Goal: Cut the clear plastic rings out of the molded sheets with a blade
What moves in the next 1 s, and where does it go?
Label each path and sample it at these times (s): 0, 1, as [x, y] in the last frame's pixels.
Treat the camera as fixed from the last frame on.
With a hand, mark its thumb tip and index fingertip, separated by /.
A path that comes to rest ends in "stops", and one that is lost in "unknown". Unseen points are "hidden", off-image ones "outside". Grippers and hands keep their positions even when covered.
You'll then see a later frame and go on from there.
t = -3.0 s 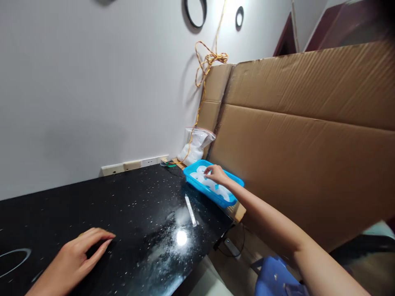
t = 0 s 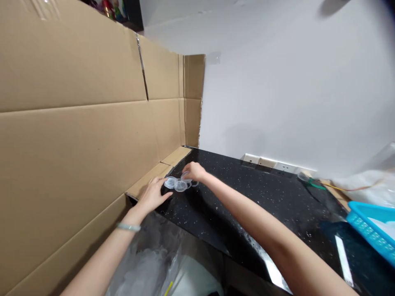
large clear plastic bag: [151, 263] [132, 293]
left hand: [171, 193]/[169, 181] [127, 269]/[135, 253]
right hand: [184, 181]/[183, 176] [136, 276]/[132, 254]

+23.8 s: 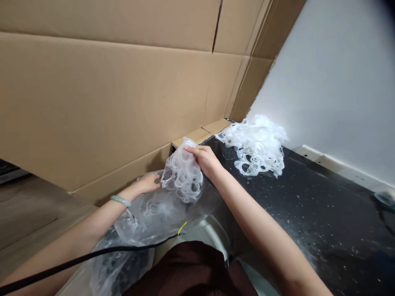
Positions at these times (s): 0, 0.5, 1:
handful of molded ring sheets: [185, 173] [182, 175] [174, 183]
left hand: [166, 185]/[167, 180] [168, 160]/[167, 160] [176, 173]/[173, 164]
right hand: [184, 147]/[189, 154] [192, 150]/[193, 151] [184, 162]/[185, 166]

